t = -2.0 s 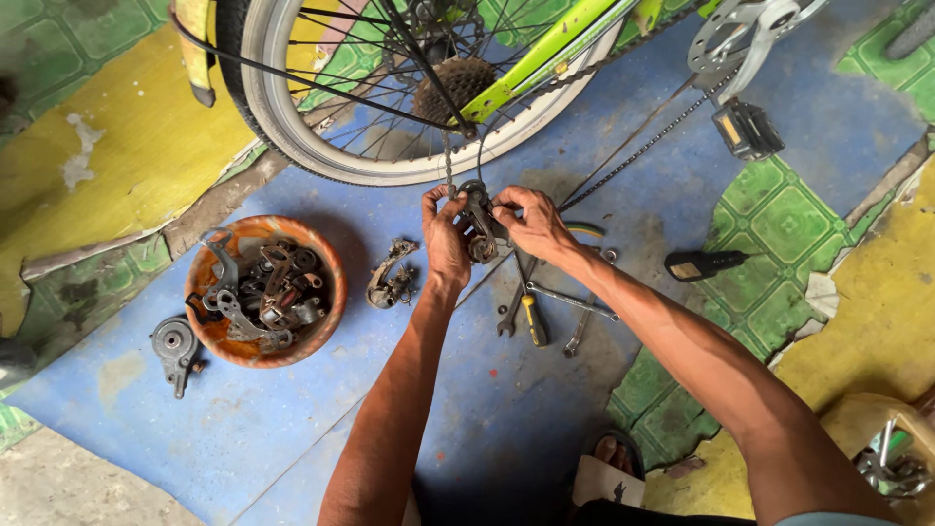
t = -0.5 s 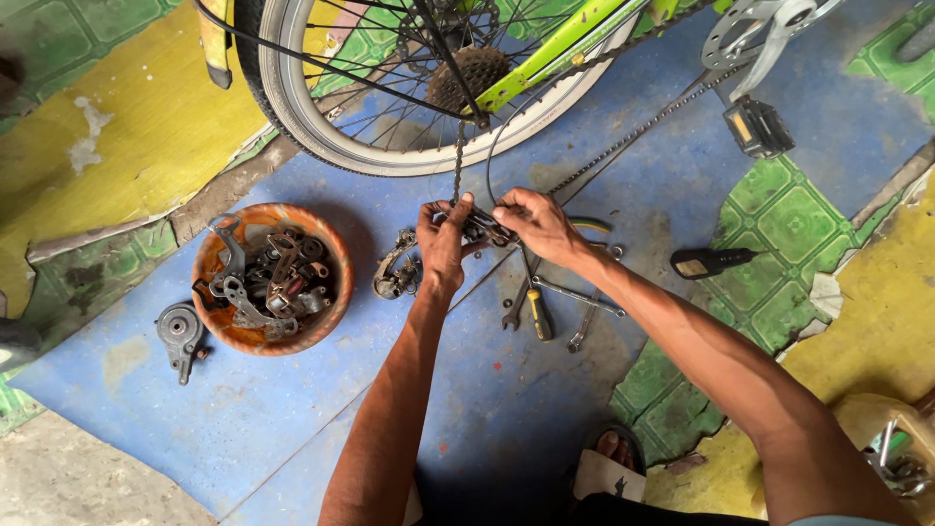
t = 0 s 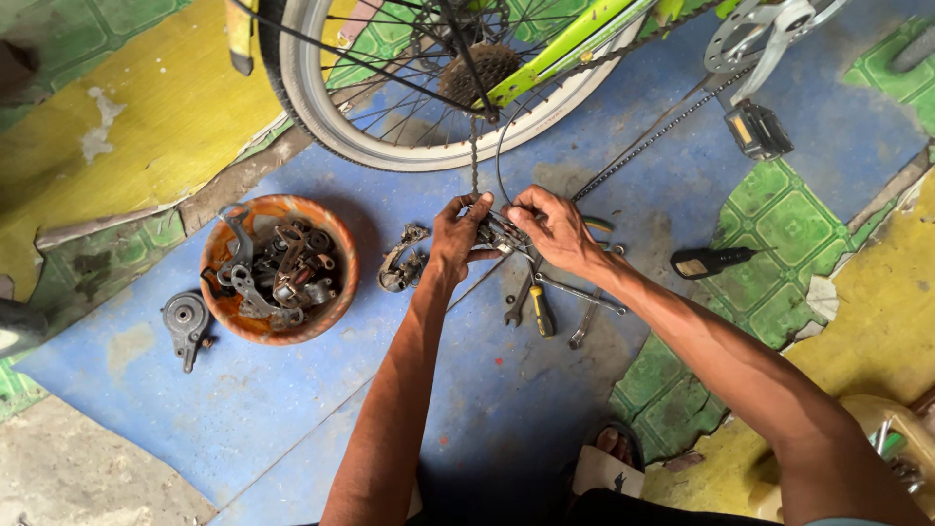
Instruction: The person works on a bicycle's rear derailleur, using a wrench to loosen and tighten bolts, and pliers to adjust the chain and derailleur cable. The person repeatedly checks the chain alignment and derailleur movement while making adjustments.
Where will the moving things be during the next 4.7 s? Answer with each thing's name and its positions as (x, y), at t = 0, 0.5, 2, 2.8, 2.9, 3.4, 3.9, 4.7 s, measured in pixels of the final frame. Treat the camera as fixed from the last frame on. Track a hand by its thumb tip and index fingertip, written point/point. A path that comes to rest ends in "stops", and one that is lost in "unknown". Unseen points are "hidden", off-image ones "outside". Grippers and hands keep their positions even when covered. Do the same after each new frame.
metal rear derailleur: (500, 231) (493, 213) (514, 177) (554, 177) (561, 175) (565, 172) (545, 160) (535, 149)
bicycle chain: (621, 164) (609, 148) (613, 158) (670, 152) (677, 149) (673, 148) (663, 135) (653, 122)
thin black derailleur cable: (500, 150) (506, 141) (497, 142) (525, 142) (533, 139) (551, 143) (551, 122) (562, 118)
left hand: (486, 192)/(481, 196) (485, 186)/(471, 199) (474, 177)/(481, 195) (524, 182)/(522, 182) (534, 184)/(530, 186) (566, 193)/(538, 176) (554, 176)/(539, 157) (551, 163)/(526, 143)
right hand: (509, 207)/(512, 207) (513, 198)/(514, 195) (517, 200)/(522, 191) (581, 172)/(588, 161) (592, 154)/(587, 145) (581, 150)/(572, 147) (576, 132)/(566, 131) (551, 132)/(547, 127)

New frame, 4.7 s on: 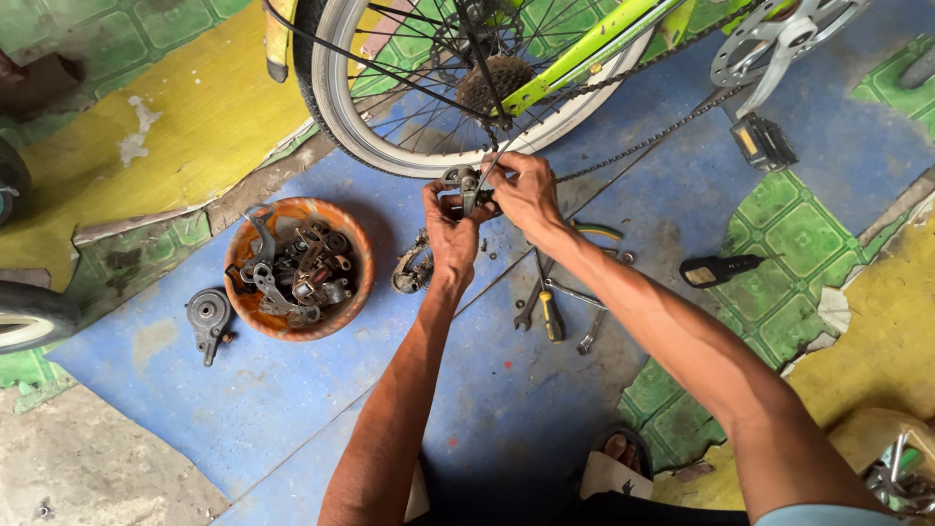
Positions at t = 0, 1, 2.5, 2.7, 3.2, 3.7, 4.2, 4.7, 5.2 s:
metal rear derailleur: (467, 191) (496, 202) (548, 205) (552, 202) (561, 195) (538, 176) (520, 161) (538, 159) (541, 175)
bicycle chain: (617, 156) (648, 156) (676, 179) (680, 177) (696, 171) (662, 144) (652, 137) (664, 124) (663, 129)
thin black derailleur cable: (500, 152) (530, 158) (543, 165) (547, 163) (557, 158) (541, 144) (541, 135) (555, 129) (566, 132)
left hand: (489, 208)/(456, 184) (514, 221)/(476, 184) (543, 233)/(540, 190) (546, 228)/(543, 187) (550, 224)/(551, 179) (530, 207)/(527, 160) (532, 181)/(517, 142) (550, 180)/(536, 145) (558, 188)/(525, 150)
right hand: (486, 170)/(481, 164) (558, 189)/(550, 186) (598, 221)/(588, 207) (602, 224)/(588, 207) (583, 191)/(582, 180) (555, 170)/(551, 161) (540, 156)/(540, 148) (559, 148)/(560, 140) (560, 169)/(551, 155)

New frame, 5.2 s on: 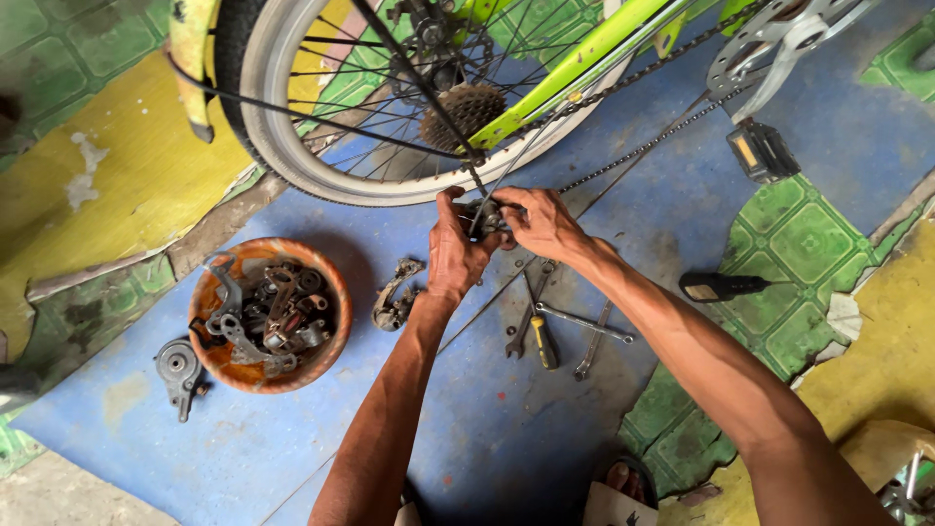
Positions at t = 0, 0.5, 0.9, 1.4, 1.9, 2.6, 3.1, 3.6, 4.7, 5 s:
metal rear derailleur: (484, 219) (480, 221) (468, 223) (472, 229) (469, 231) (482, 219) (498, 202) (496, 193) (497, 203) (500, 204)
bicycle chain: (621, 159) (609, 167) (600, 166) (603, 171) (601, 163) (580, 150) (604, 126) (597, 117) (597, 128) (606, 131)
thin black derailleur cable: (508, 168) (506, 178) (475, 192) (487, 195) (484, 206) (479, 195) (483, 174) stops
left hand: (503, 237)/(461, 194) (491, 260)/(458, 206) (453, 251)/(447, 247) (447, 265)/(440, 243) (455, 258)/(450, 220) (469, 253)/(461, 207) (467, 234)/(466, 212) (459, 226)/(463, 213) (466, 235)/(453, 209) (461, 228)/(456, 209)
right hand: (507, 209)/(496, 193) (488, 228)/(487, 196) (483, 209)/(478, 196) (492, 218)/(488, 212) (496, 215)/(483, 198) (501, 194)/(483, 177) (526, 167)/(523, 155) (516, 159)/(509, 141) (525, 169)/(517, 155) (528, 172)/(520, 158)

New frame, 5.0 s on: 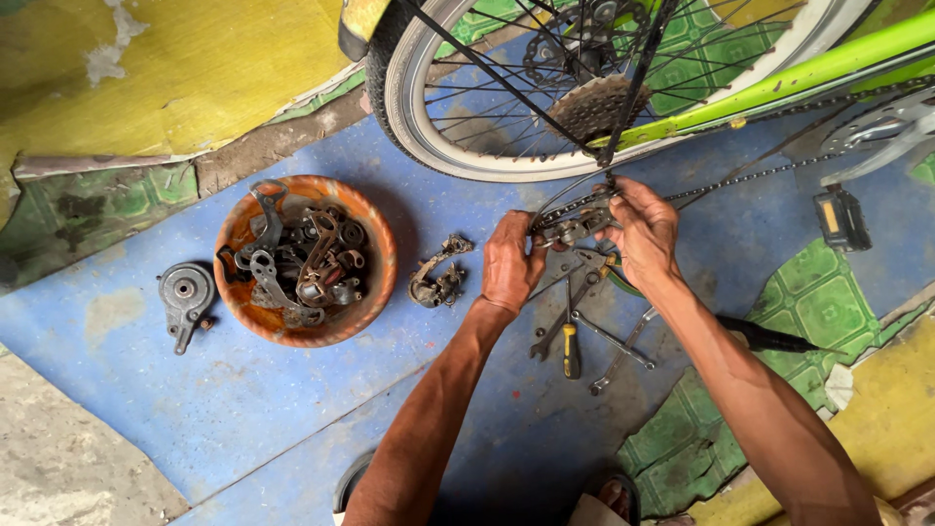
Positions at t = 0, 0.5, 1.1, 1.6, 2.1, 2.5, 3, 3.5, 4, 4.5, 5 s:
metal rear derailleur: (579, 224) (583, 228) (590, 239) (606, 244) (626, 251) (621, 252) (613, 257) (609, 259) (629, 256) (643, 240) (650, 238)
bicycle chain: (716, 184) (721, 186) (733, 195) (751, 205) (772, 208) (770, 212) (762, 216) (752, 214) (764, 222) (768, 219) (774, 215)
thin black derailleur cable: (571, 186) (581, 196) (593, 209) (610, 216) (622, 219) (617, 218) (615, 223) (614, 228) (619, 212) (626, 204) (631, 205)
left hand: (534, 237)/(535, 218) (538, 241)/(541, 229) (552, 251)/(547, 241) (563, 266)/(566, 251) (584, 270)/(584, 255) (576, 265)/(575, 257) (562, 257)/(565, 247) (558, 262)/(561, 252) (572, 259)/(581, 238) (591, 259)/(597, 249) (600, 257)/(602, 249)
right hand: (614, 198)/(608, 182) (619, 204)/(613, 183) (626, 211)/(618, 197) (642, 219)/(637, 202) (663, 222)/(657, 206) (663, 227)/(657, 214) (652, 238)/(645, 224) (647, 240)/(643, 226) (668, 239)/(662, 224) (674, 231)/(673, 222) (677, 226)/(671, 212)

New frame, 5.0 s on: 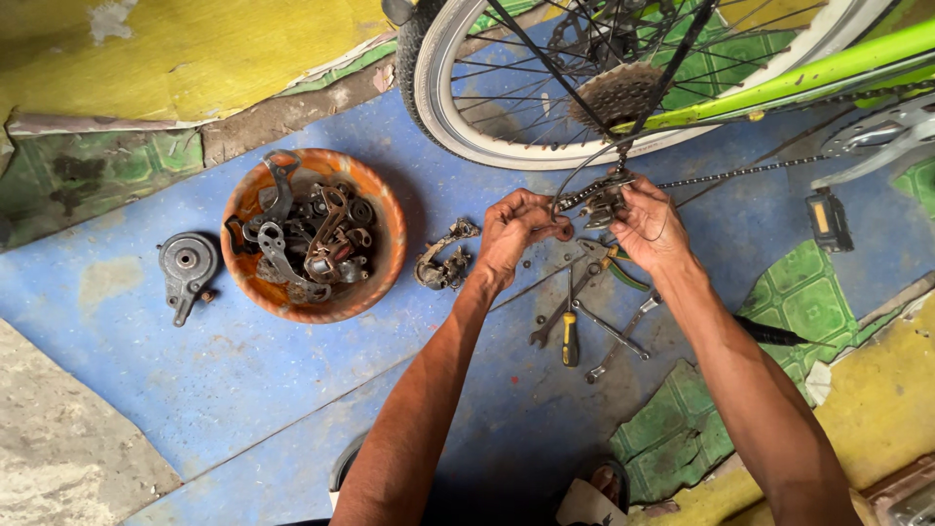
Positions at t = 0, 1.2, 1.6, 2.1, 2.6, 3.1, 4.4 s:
metal rear derailleur: (600, 202) (591, 196) (564, 190) (551, 188) (554, 197) (552, 206) (571, 218)
bicycle chain: (711, 177) (707, 170) (709, 178) (689, 191) (709, 184) (684, 183) (711, 179)
thin black derailleur cable: (581, 165) (571, 160) (545, 153) (563, 179) (563, 179) (547, 187) (595, 185)
left hand: (548, 214)/(551, 206) (534, 205)/(540, 202) (507, 194)/(516, 188) (409, 189)/(414, 144) (472, 209)/(476, 174) (526, 219)/(527, 194) (542, 225)/(537, 192)
right hand: (626, 190)/(620, 177) (617, 182)/(612, 168) (587, 162)/(582, 144) (575, 133)/(570, 119) (563, 150)/(553, 134) (582, 190)/(577, 179) (589, 188)/(596, 192)

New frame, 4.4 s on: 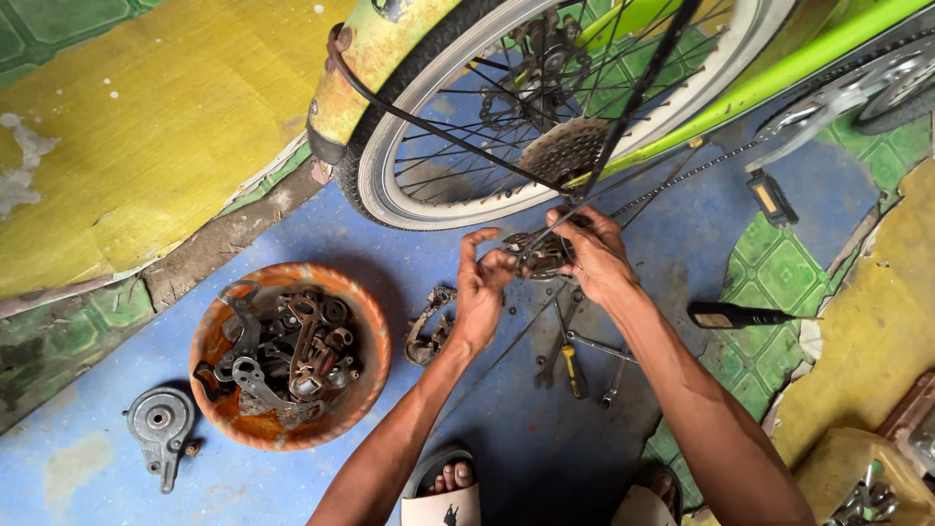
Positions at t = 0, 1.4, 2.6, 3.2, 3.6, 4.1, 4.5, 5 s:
metal rear derailleur: (542, 253) (528, 264) (523, 265) (519, 264) (512, 250) (511, 254) stops
bicycle chain: (672, 181) (652, 186) (650, 184) (647, 182) (637, 185) (631, 181) (630, 177) (618, 184)
thin black derailleur cable: (560, 219) (541, 229) (564, 237) (558, 236) (558, 237) (550, 242) (550, 233) (540, 240)
left hand: (514, 267)/(499, 236) (479, 283)/(485, 258) (485, 300)/(485, 268) (480, 289)/(481, 270) (523, 265)/(505, 238) (494, 270)/(499, 242) (499, 320)/(520, 283) (555, 490)/(611, 478)
right hand: (551, 217)/(559, 219) (542, 219)/(537, 226) (557, 251)/(539, 226) (560, 240)/(534, 224) (546, 247)/(530, 225) stops

